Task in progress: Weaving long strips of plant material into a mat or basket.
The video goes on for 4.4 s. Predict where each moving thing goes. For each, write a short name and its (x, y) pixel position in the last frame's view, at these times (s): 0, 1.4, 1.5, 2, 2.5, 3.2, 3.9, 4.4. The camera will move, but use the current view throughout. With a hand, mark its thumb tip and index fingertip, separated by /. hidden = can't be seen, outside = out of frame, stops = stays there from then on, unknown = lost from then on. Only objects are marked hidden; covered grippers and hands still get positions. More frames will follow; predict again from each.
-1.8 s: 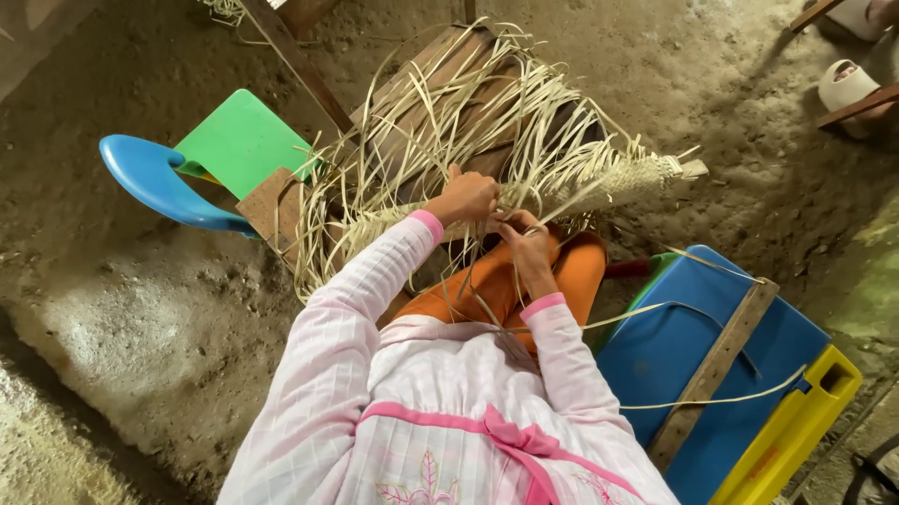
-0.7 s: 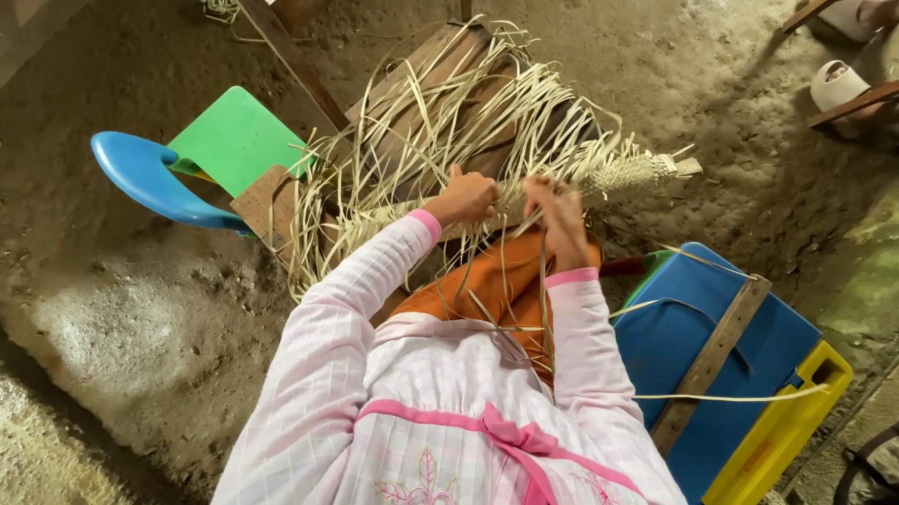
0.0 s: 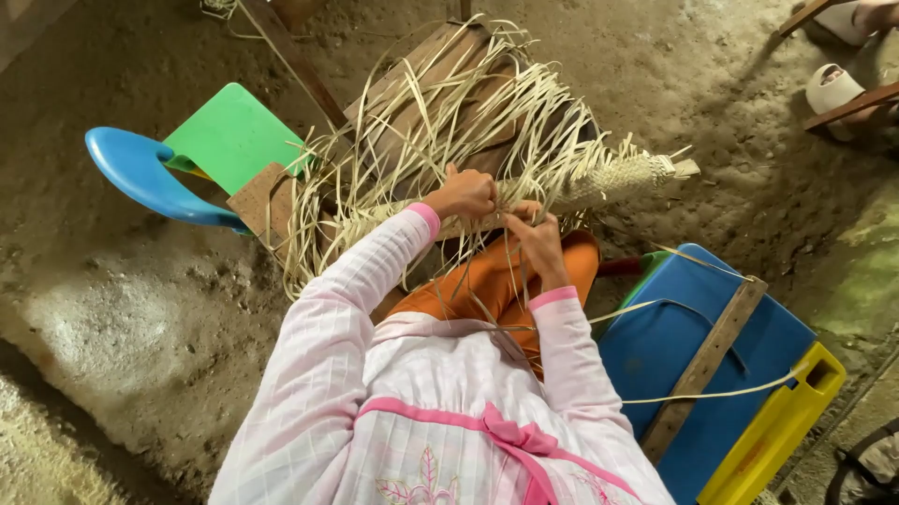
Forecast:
left hand: (489, 206)/(485, 214) (499, 208)/(491, 216) (494, 212)/(489, 216) (495, 214)/(490, 212) (502, 208)/(494, 212) (505, 216)/(496, 216) stops
right hand: (500, 216)/(504, 210) (493, 221)/(493, 223) (497, 219)/(497, 225) (501, 200)/(507, 200) (497, 223)/(502, 223) (502, 214)/(501, 220) (524, 193)/(527, 199) (514, 197)/(517, 199)

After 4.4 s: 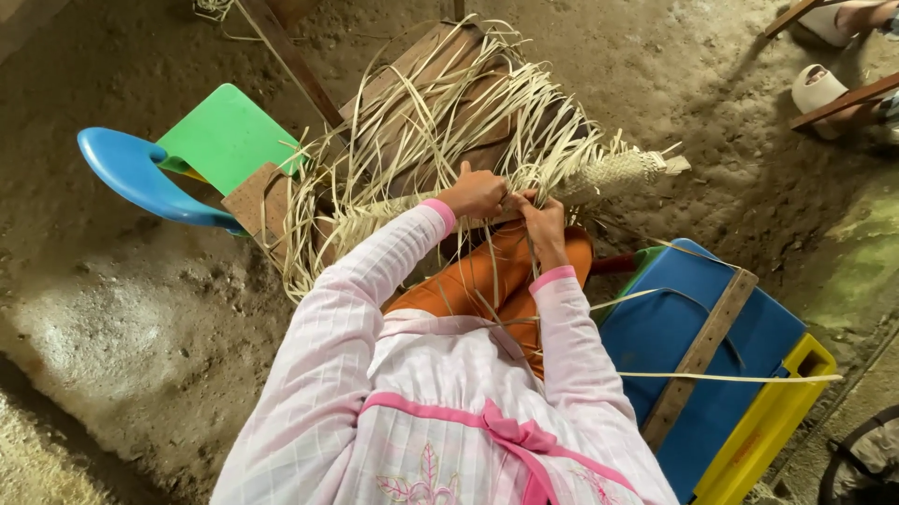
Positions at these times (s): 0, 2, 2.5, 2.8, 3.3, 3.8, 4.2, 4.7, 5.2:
left hand: (502, 213)/(497, 208) (499, 206)/(496, 199) (516, 182)/(509, 184) (605, 47)/(589, 47) (486, 158)/(480, 161) (513, 236)/(519, 233) (500, 221)/(506, 220) (517, 184)/(516, 187) (507, 188)/(503, 189)

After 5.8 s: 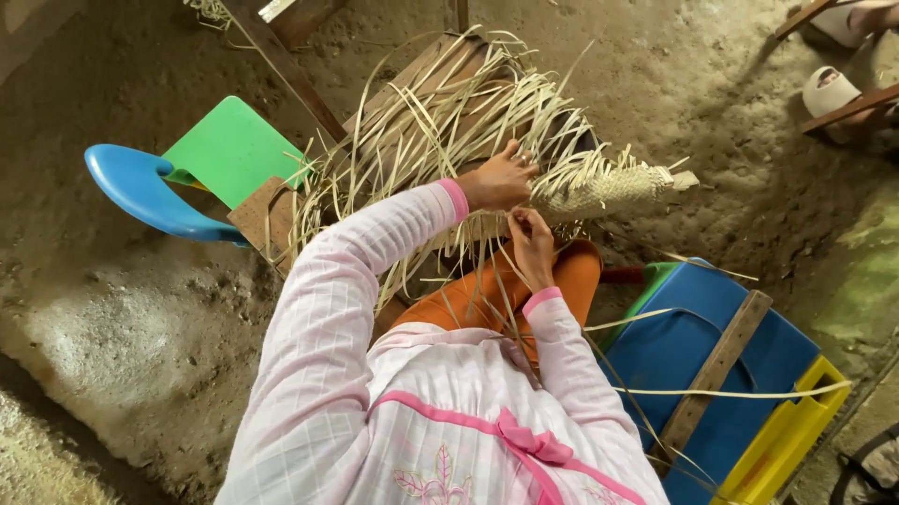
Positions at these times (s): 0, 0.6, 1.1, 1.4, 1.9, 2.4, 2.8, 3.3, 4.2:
left hand: (517, 206)/(515, 195) (166, 127)/(149, 152) (480, 192)/(484, 201) (512, 216)/(505, 214) (507, 221)/(499, 219) (243, 104)/(223, 90) (494, 208)/(479, 199) (485, 203)/(478, 203) (478, 202)/(471, 216)
right hand: (514, 214)/(512, 211) (509, 223)/(509, 220) (524, 212)/(525, 207) (519, 222)/(516, 207) (513, 217)/(510, 213) (509, 213)/(506, 209) (511, 204)/(509, 191) (503, 197)/(506, 179) (787, 71)/(769, 49)

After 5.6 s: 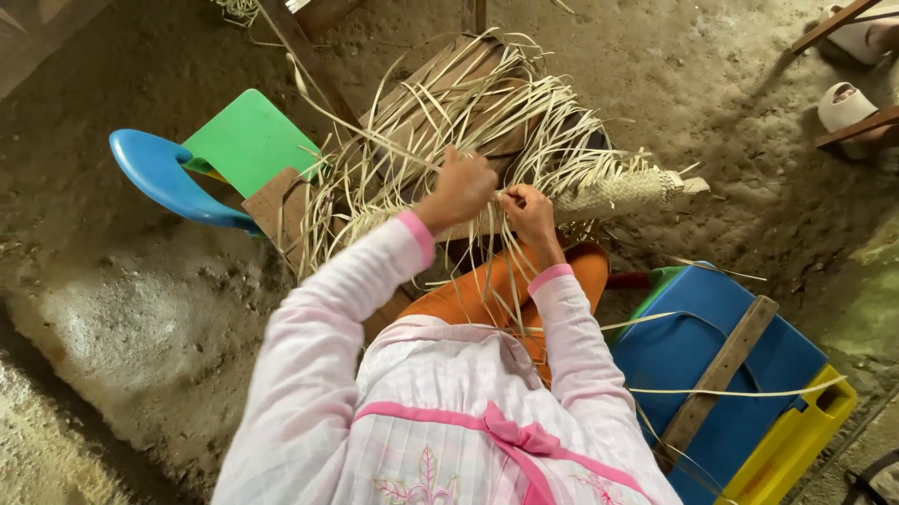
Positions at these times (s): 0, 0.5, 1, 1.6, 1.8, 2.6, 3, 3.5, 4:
left hand: (476, 179)/(477, 183) (491, 193)/(488, 196) (487, 193)/(484, 198) (496, 204)/(489, 203) (499, 202)/(492, 202) (498, 207)/(499, 212) stops
right hand: (499, 195)/(506, 195) (504, 195)/(504, 190) (498, 201)/(500, 200) (516, 210)/(517, 204) (523, 195)/(521, 193) (499, 216)/(497, 222) (496, 219)/(497, 221) (538, 185)/(535, 187) (508, 201)/(516, 208)

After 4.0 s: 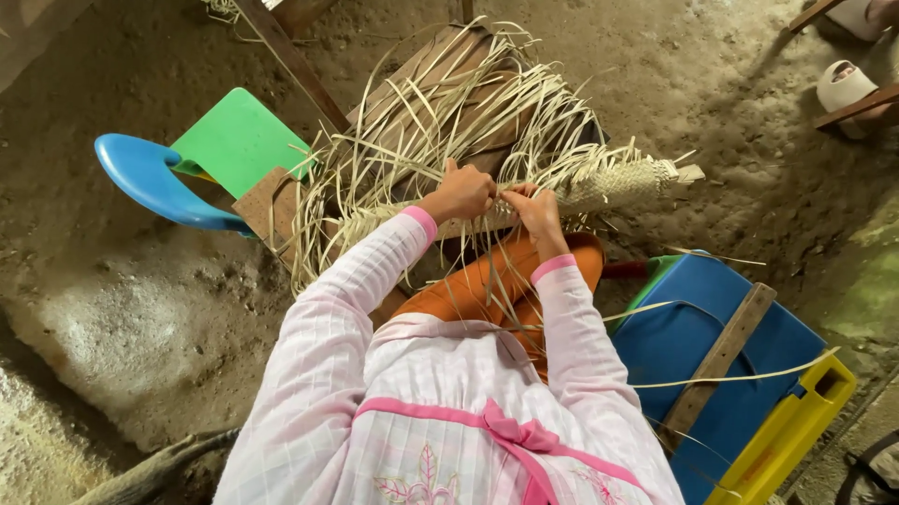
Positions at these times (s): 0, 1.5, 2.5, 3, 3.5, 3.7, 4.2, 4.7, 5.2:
left hand: (488, 203)/(487, 208) (498, 208)/(497, 213) (497, 210)/(488, 214) (498, 206)/(491, 217) (498, 207)/(494, 214) (498, 208)/(495, 215) (502, 217)/(496, 222) stops
right hand: (498, 194)/(506, 201) (495, 217)/(494, 220) (501, 199)/(506, 201) (494, 222)/(497, 216) (510, 210)/(517, 217) (494, 223)/(497, 230) (516, 207)/(508, 208) (510, 216)/(510, 214) (516, 221)/(516, 215)

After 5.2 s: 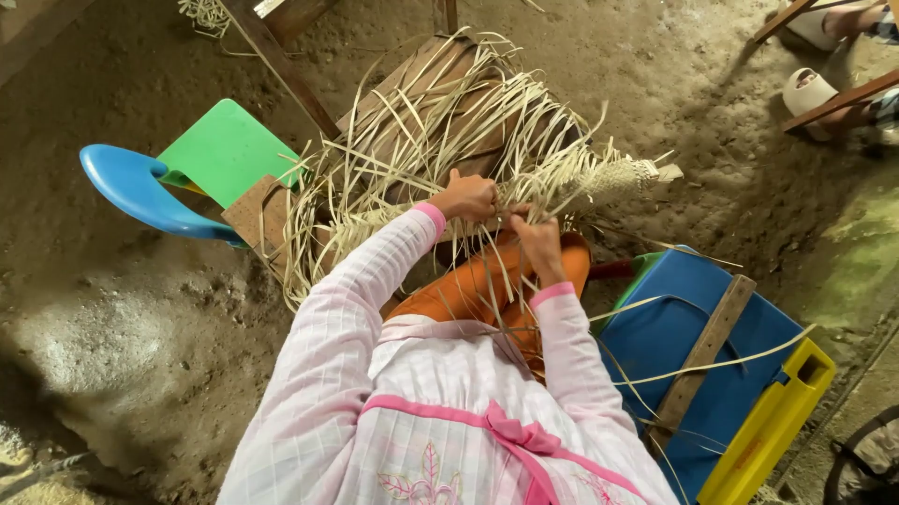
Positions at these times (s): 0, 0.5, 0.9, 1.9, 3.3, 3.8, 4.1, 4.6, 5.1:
left hand: (494, 213)/(489, 216) (497, 214)/(492, 216) (496, 214)/(492, 220) (497, 215)/(495, 214) (503, 213)/(500, 208) (508, 214)/(500, 205) (508, 210)/(500, 204) (565, 176)/(574, 169) (607, 218)/(633, 211)
right hand: (506, 219)/(506, 213) (512, 211)/(515, 210) (492, 217)/(494, 224) (504, 208)/(507, 206) (535, 212)/(533, 206) (631, 232)/(567, 209) (618, 236)/(574, 207) (573, 247)/(564, 241) (612, 256)/(602, 240)

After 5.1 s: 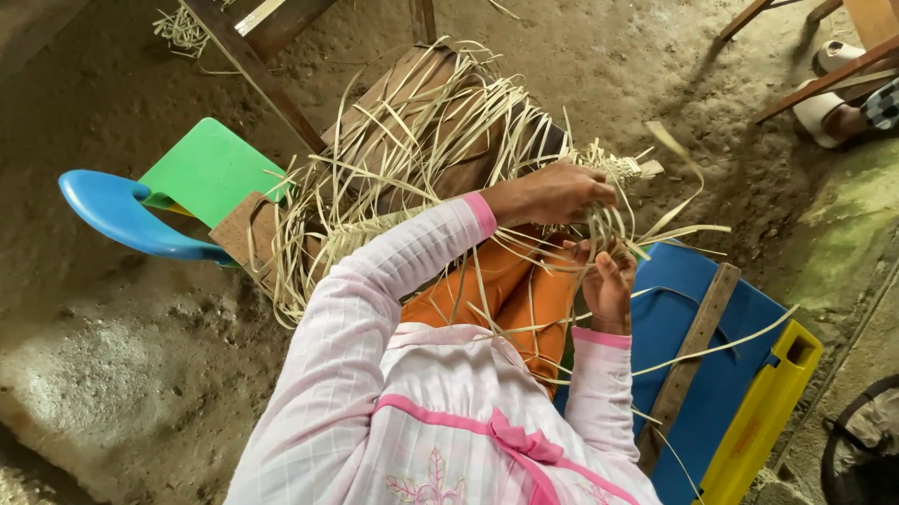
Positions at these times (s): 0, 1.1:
left hand: (591, 214)/(617, 207) (530, 121)/(537, 132)
right hand: (599, 252)/(589, 236) (744, 357)/(733, 290)

